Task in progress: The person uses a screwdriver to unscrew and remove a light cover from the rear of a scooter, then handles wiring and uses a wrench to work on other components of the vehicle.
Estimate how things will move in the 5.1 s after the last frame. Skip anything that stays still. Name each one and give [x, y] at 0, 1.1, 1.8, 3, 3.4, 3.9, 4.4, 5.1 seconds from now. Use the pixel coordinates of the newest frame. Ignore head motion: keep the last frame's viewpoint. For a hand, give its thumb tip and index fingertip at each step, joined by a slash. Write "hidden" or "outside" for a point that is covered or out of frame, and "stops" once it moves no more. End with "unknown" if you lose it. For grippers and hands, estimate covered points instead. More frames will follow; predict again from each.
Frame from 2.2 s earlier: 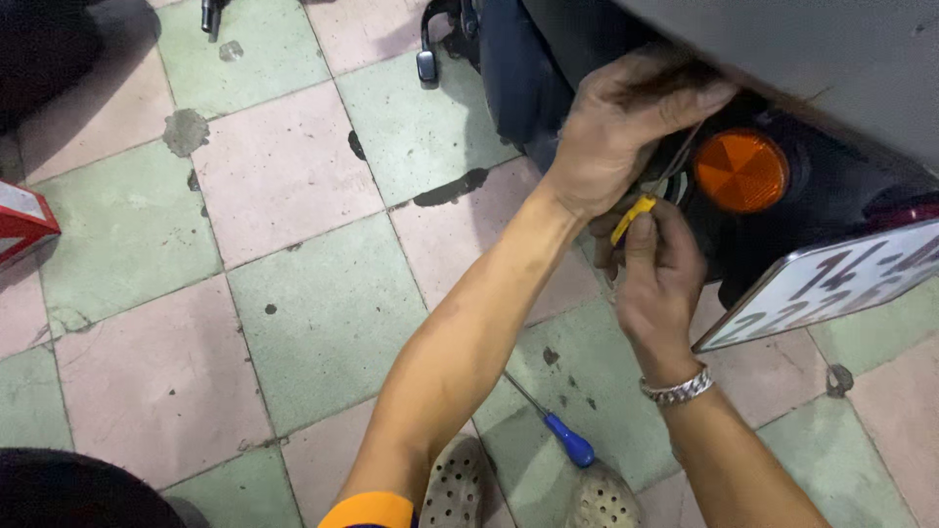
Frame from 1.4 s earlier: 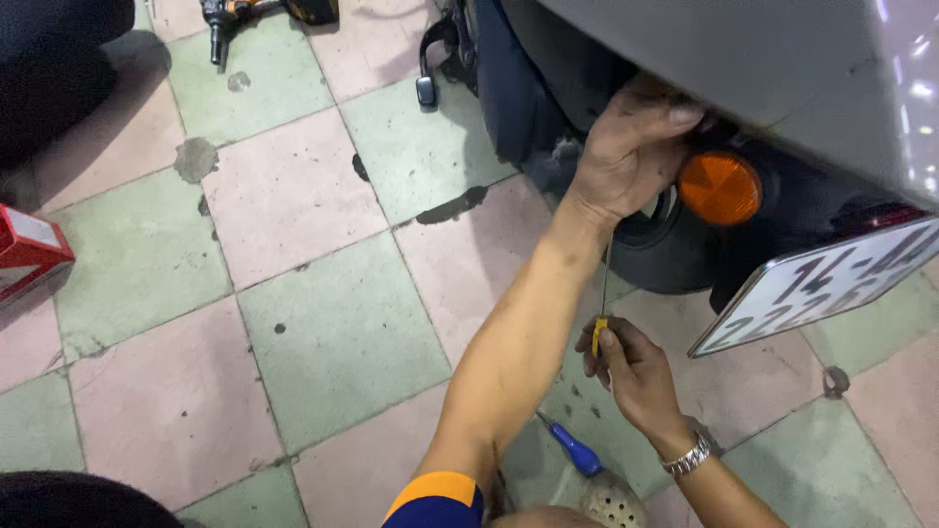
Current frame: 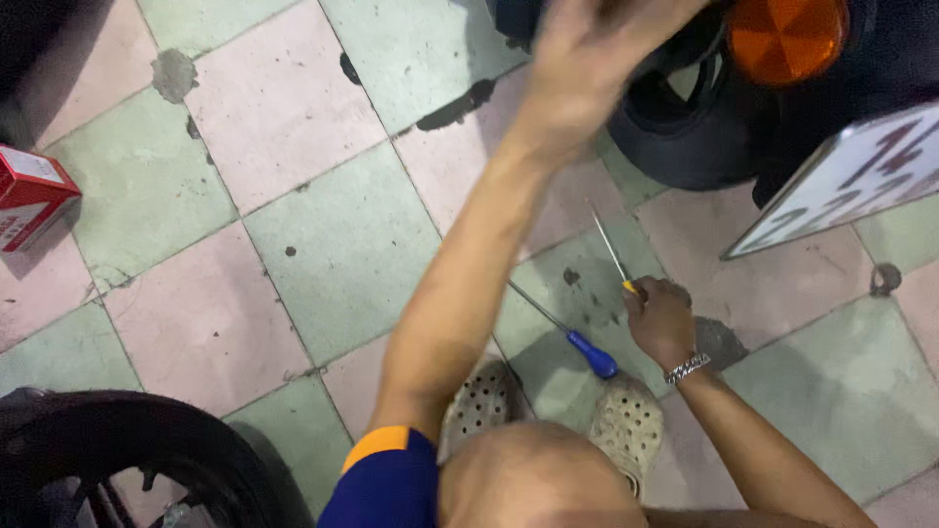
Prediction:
small yellow-handled screwdriver: [618, 264] [653, 343] stops
long blue-handled screwdriver: [558, 323] [506, 352] [571, 298] [605, 193] [612, 179] [636, 181] [649, 145] [638, 128]
left hand: [643, 47]/[662, 1] [588, 309]/[586, 280] [496, 165]/[503, 154] [664, 59]/[670, 59] [679, 59]/[666, 73] [672, 128]/[677, 96] [659, 176]/[643, 161] [664, 150]/[632, 158]
right hand: [627, 294]/[636, 287] [555, 382]/[557, 364] [590, 358]/[593, 339] [593, 268]/[577, 249] [596, 231]/[586, 212] [616, 234]/[596, 224] [607, 258]/[598, 235] [601, 218]/[572, 226]

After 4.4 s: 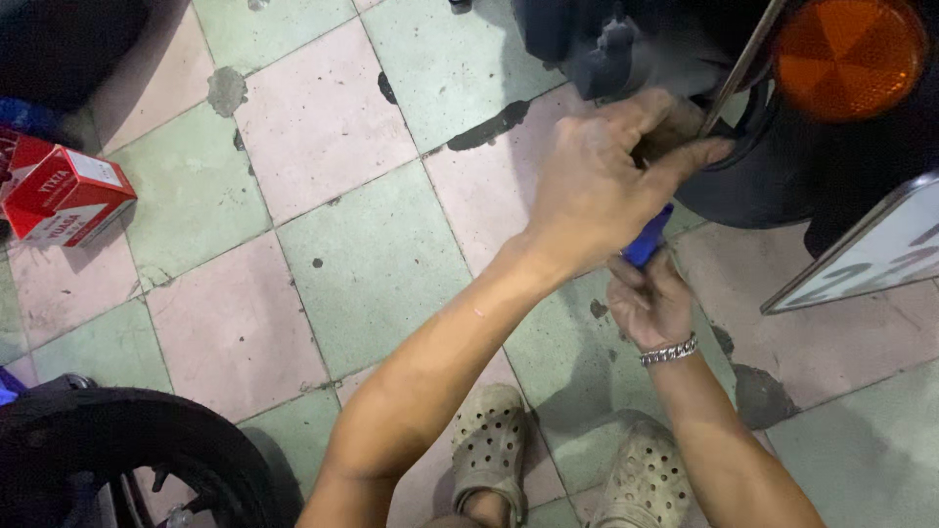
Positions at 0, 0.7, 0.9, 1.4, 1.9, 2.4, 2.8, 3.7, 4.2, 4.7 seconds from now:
long blue-handled screwdriver: [707, 126] [694, 107] [696, 98] [695, 74] [704, 96] [714, 118] [717, 128] [705, 189] [645, 249] [694, 420]
left hand: [709, 152]/[691, 136] [716, 122]/[677, 134] [722, 118]/[686, 111] [708, 97]/[689, 76] [724, 118]/[723, 85] [754, 130]/[745, 109] [775, 123]/[741, 63] outside [598, 82]/[600, 69] [491, 256]/[507, 242]
right hand: [657, 255]/[647, 230] [651, 211]/[616, 218] [637, 191]/[611, 219] [629, 169]/[615, 177] [638, 205]/[615, 243] [675, 236]/[639, 235] [694, 233]/[646, 271] [700, 262]/[651, 278] [687, 313]/[645, 317] [762, 459]/[782, 463]

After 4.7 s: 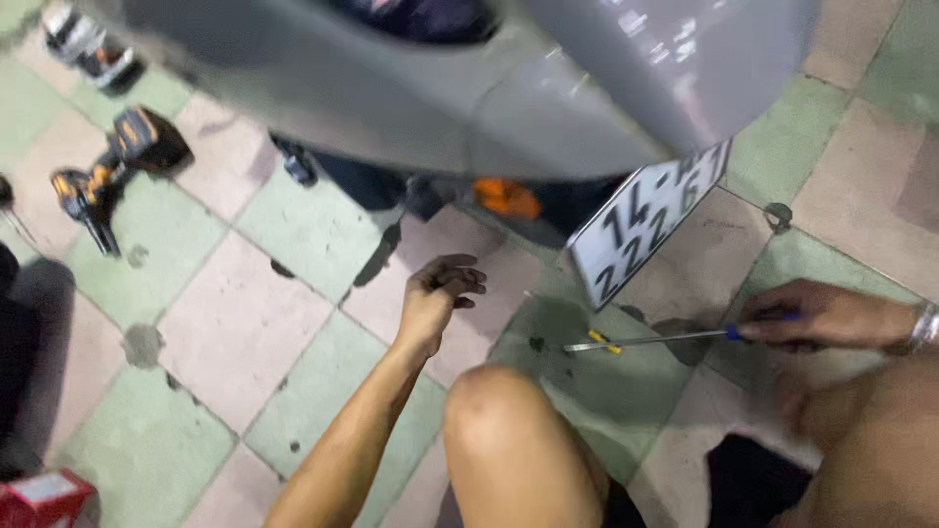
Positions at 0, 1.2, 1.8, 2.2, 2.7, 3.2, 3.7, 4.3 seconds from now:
long blue-handled screwdriver: [682, 336] [655, 307] [615, 272] [568, 146] [484, 9] outside outside outside
left hand: [464, 284]/[471, 267] [560, 405]/[556, 398] [551, 317]/[543, 309] outside outside outside [453, 20]/[432, 5] [443, 26]/[421, 2]
right hand: [742, 336]/[760, 333] [690, 287]/[696, 280] [657, 237]/[654, 260] [624, 145]/[612, 173] [559, 109]/[532, 130] [580, 124]/[540, 131] outside outside

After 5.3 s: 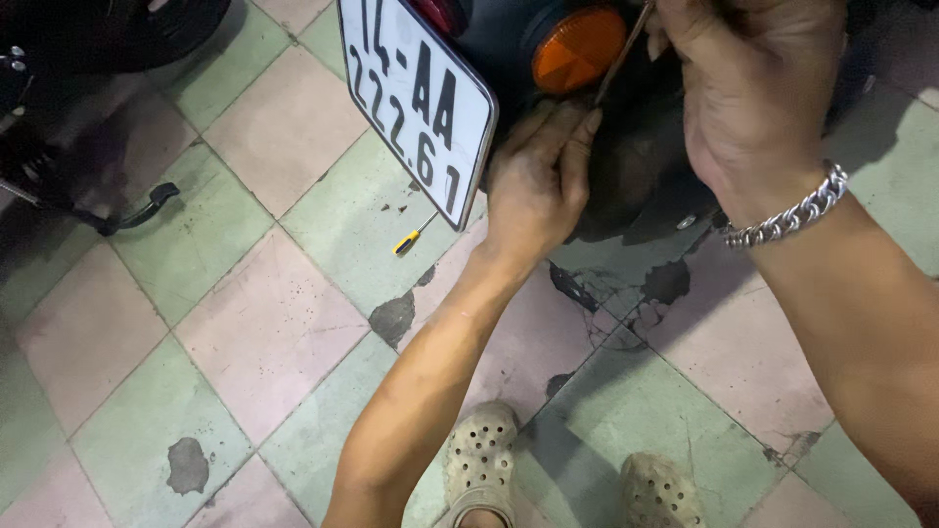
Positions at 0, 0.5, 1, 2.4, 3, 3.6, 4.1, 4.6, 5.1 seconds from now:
long blue-handled screwdriver: [606, 87] [625, 96] [624, 92] [695, 172] [638, 236] [634, 221] [616, 209] [589, 214] [534, 350]
left hand: [587, 127]/[591, 110] [608, 134]/[589, 128] [596, 157]/[591, 142] [641, 253]/[637, 225] [629, 255]/[616, 247] [616, 270]/[622, 247] [593, 276]/[614, 262] [587, 268]/[591, 250] [399, 385]/[409, 364]
right hand: outside/[658, 19] [609, 122]/[628, 89] [600, 115]/[618, 100] [772, 111]/[766, 130] [707, 305]/[738, 281] [599, 298]/[594, 288] [614, 287]/[585, 289] [591, 284]/[575, 295] [524, 371]/[511, 382]

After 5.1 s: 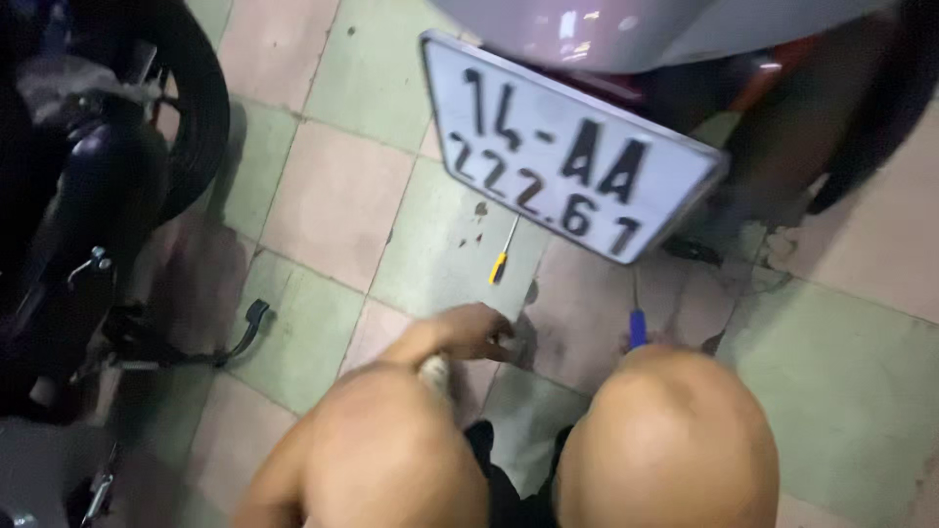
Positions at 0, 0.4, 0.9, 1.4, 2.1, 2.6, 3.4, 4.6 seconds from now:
small yellow-handled screwdriver: [505, 251] [505, 251] [505, 251] [505, 251] [505, 251] [505, 251] [505, 251] [546, 183]
long blue-handled screwdriver: [637, 304] [595, 299] [568, 295] [553, 260] [538, 242] [578, 220] [550, 126] [548, 113]
left hand: [512, 352]/[514, 330] [479, 246]/[479, 233] [513, 229]/[515, 216] [501, 233]/[502, 221] [501, 225]/[505, 219] [503, 168]/[504, 169] [544, 174]/[552, 178] [553, 162]/[557, 169]
right hand: [629, 326]/[616, 338] [599, 385]/[594, 380] [573, 349]/[579, 345] [555, 335]/[556, 336] [528, 307]/[530, 305] [579, 294]/[585, 291] [552, 207]/[565, 215] [545, 190]/[559, 195]

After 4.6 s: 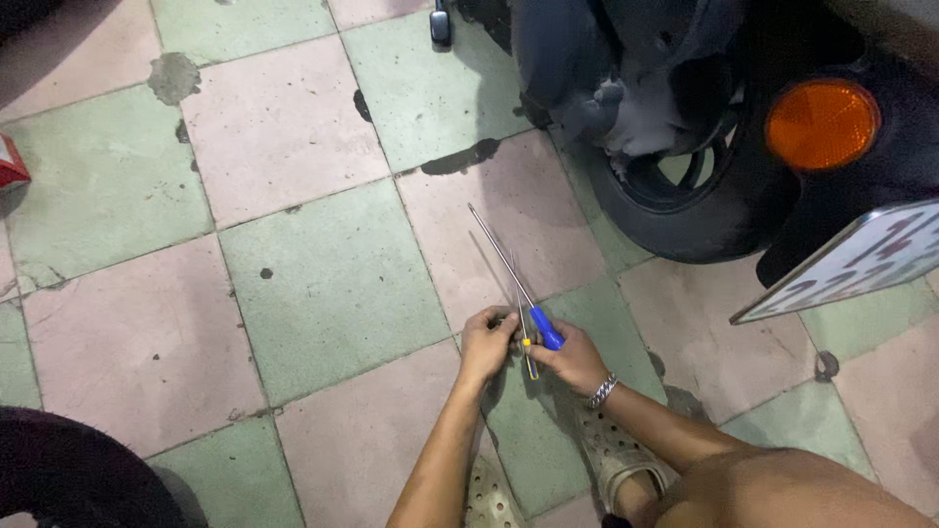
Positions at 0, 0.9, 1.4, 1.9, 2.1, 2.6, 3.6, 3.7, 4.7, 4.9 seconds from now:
small yellow-handled screwdriver: [527, 343] [505, 329] [496, 318] [506, 344] [499, 341] [487, 349] [496, 382] [496, 382] [559, 456] [452, 356]
long blue-handled screwdriver: [519, 286] [524, 300] [524, 300] [524, 300] [524, 300] [522, 310] [503, 355] [509, 354] [789, 305] hidden
left hand: [515, 315]/[517, 317] [506, 312]/[508, 329] [503, 320]/[498, 326] [505, 330]/[501, 341] [504, 336]/[498, 346] [497, 331]/[486, 349] [461, 343]/[462, 337] [467, 347]/[466, 342] [568, 442]/[574, 442] [472, 328]/[499, 366]
right hand: [527, 349]/[537, 344] [744, 304]/[750, 300] [787, 322]/[769, 323] [505, 384]/[511, 361] [498, 380]/[500, 375] [513, 377]/[531, 347] [512, 409]/[535, 397] [516, 413]/[536, 406] [611, 478]/[594, 460] [508, 409]/[503, 376]

